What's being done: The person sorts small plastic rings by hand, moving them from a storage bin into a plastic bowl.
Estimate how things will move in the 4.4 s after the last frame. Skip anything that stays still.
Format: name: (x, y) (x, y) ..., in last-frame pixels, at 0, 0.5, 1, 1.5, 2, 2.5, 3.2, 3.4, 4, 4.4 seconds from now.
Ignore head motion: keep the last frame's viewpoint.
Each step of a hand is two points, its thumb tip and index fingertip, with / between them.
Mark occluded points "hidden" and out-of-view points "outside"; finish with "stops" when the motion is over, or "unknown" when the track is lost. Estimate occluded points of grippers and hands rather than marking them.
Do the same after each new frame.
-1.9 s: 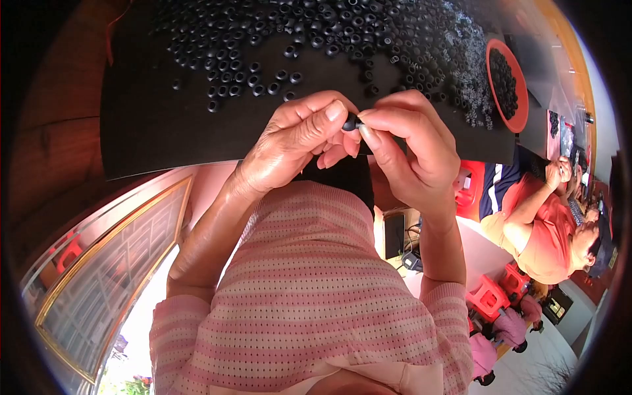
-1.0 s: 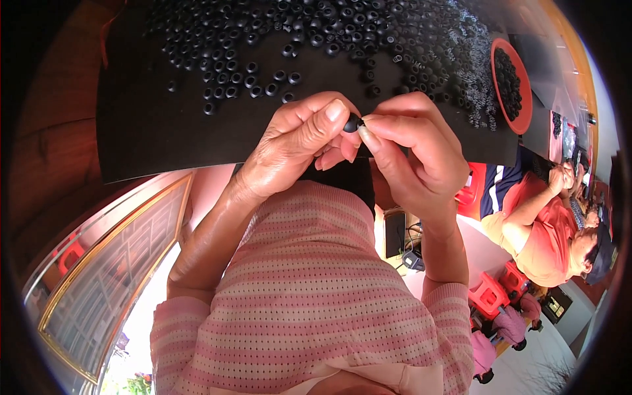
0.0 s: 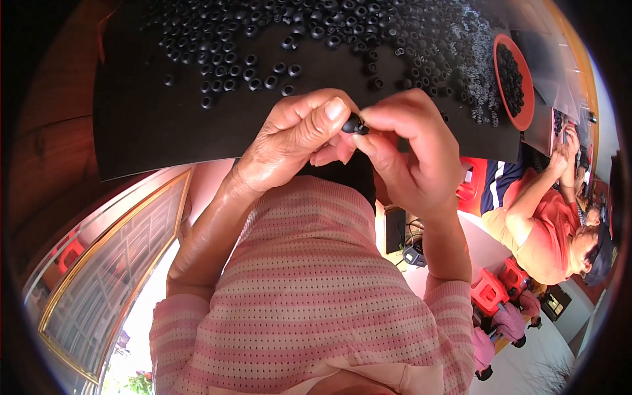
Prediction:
black rounded plastic ring: (352, 123) (354, 127) (345, 142) (461, 83) hidden hidden hidden hidden hidden hidden
left hand: (332, 93)/(355, 129) (342, 95)/(348, 137) (335, 114)/(344, 141) (341, 117)/(332, 160) (358, 122)/(340, 159) (369, 144)/(345, 165) (377, 156)/(342, 163) (373, 156)/(351, 166) (369, 154)/(347, 166) (339, 96)/(353, 116)
right hand: (361, 132)/(374, 112) (352, 145)/(357, 108) (343, 152)/(351, 129) (452, 90)/(465, 88) (519, 112)/(521, 107) (445, 87)/(442, 78) (389, 63)/(388, 51) (385, 57)/(390, 54) (379, 95)/(389, 81) (366, 122)/(370, 99)

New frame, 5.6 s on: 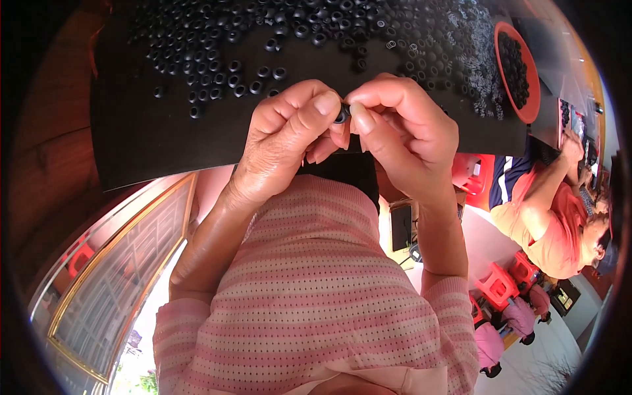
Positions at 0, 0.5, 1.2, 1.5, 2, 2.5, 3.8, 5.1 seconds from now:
black rounded plastic ring: (343, 114) (345, 124) (349, 126) (350, 125) (352, 130) (357, 127) hidden (343, 109)
left hand: (328, 90)/(339, 121) (336, 98)/(344, 133) (341, 102)/(345, 132) (342, 104)/(347, 130) (347, 107)/(349, 135) (353, 104)/(351, 133) (355, 102)/(348, 135) (334, 95)/(346, 122)
right hand: (358, 111)/(357, 109) (361, 121)/(363, 119) (362, 130)/(366, 121) (363, 132)/(367, 120) (358, 134)/(365, 129) (367, 130)/(376, 131) (364, 131)/(370, 119) (387, 55)/(397, 50)

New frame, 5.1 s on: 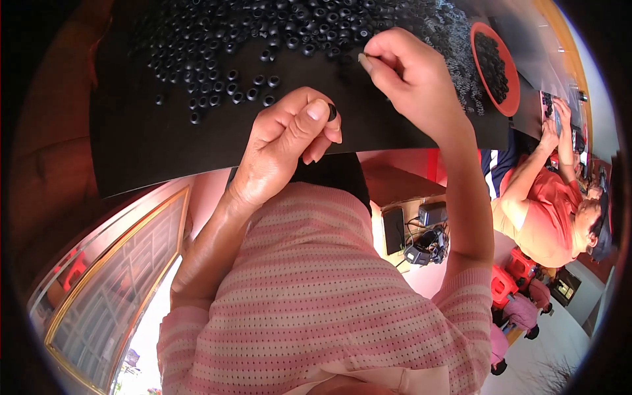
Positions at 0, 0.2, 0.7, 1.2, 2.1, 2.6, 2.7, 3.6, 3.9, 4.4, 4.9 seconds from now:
small black plastic insert: hidden hidden hidden hidden (371, 95) (340, 119) (342, 120) (343, 125) (340, 125) stops
left hand: (322, 99)/(334, 124) (309, 92)/(334, 120) (303, 88)/(331, 114) (304, 89)/(328, 120) (311, 97)/(329, 122) (312, 98)/(328, 123) (314, 99)/(330, 124) (320, 100)/(337, 124) (320, 101)/(333, 130) (311, 98)/(328, 137) (313, 98)/(327, 136)
right hand: (367, 62)/(376, 57) (342, 104)/(338, 103) (336, 131)/(335, 100) (381, 107)/(382, 82) (372, 103)/(364, 86) (347, 122)/(345, 112) (346, 121)/(345, 111) (342, 130)/(347, 113) (340, 128)/(343, 114) (337, 128)/(341, 115) (336, 133)/(342, 116)

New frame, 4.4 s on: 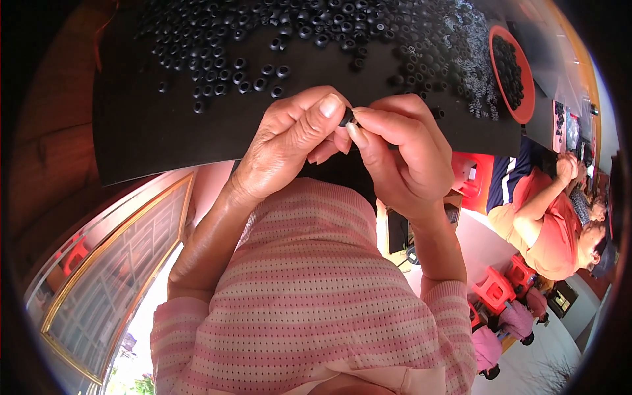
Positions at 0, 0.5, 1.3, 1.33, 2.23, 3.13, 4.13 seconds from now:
black rounded plastic ring: (346, 117) (346, 119) (344, 132) (345, 137) (353, 140) hidden hidden
left hand: (329, 91)/(344, 134) (331, 91)/(343, 133) (332, 108)/(337, 141) (331, 109)/(335, 143) (350, 115)/(354, 139) (362, 131)/(338, 162) (345, 112)/(361, 125)
right hand: (354, 126)/(361, 113) (353, 131)/(362, 114) (344, 152)/(355, 120) (343, 157)/(354, 126) (347, 153)/(369, 142) (465, 108)/(468, 99) (356, 131)/(349, 100)

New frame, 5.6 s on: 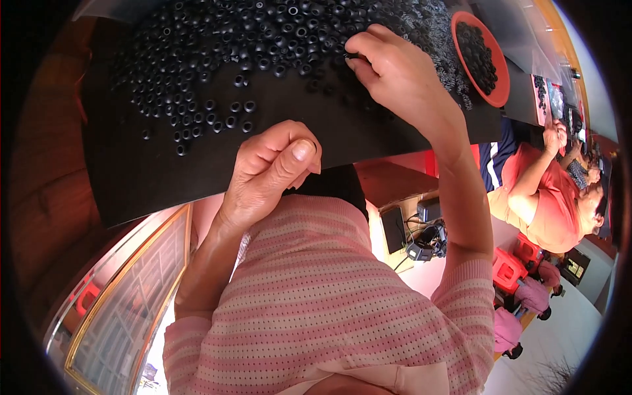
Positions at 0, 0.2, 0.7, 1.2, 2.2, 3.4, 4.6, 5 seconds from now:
black rounded plastic ring: hidden hidden hidden (283, 124) (276, 131) (291, 132) (299, 143) (299, 143)
left hand: (307, 140)/(313, 163) (309, 140)/(316, 161) (304, 138)/(313, 160) (257, 107)/(293, 133) (251, 117)/(289, 129) (268, 122)/(305, 127) (289, 135)/(308, 155) (287, 137)/(307, 154)
right hand: (358, 58)/(356, 50) (355, 60)/(356, 51) (358, 56)/(361, 48) (312, 98)/(312, 98) (288, 126)/(288, 118) (309, 130)/(305, 125) (359, 63)/(351, 55) (357, 74)/(344, 60)

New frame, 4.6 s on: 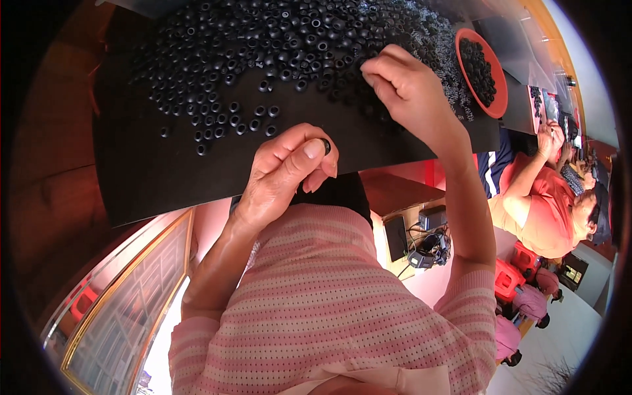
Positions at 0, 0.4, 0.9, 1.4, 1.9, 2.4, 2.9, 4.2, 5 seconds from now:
black rounded plastic ring: (324, 146) (324, 147) (322, 143) (320, 141) (319, 144) (322, 149) (324, 161) (331, 169) (327, 166)
small black plastic insert: hidden hidden hidden hidden (333, 140) (333, 147) (334, 166) (333, 177) hidden
left hand: (316, 138)/(330, 158) (314, 139)/(329, 157) (312, 135)/(330, 151) (303, 128)/(329, 140) (305, 130)/(328, 143) (305, 132)/(328, 153) (307, 145)/(335, 158) (314, 150)/(324, 180) (314, 147)/(321, 178)
right hand: (375, 75)/(368, 68) (371, 86)/(360, 72) (370, 83)/(364, 78) (342, 128)/(340, 130) (346, 141)/(338, 132) (338, 148)/(336, 142) (329, 171)/(340, 159) (323, 184)/(325, 153) (316, 174)/(327, 152)

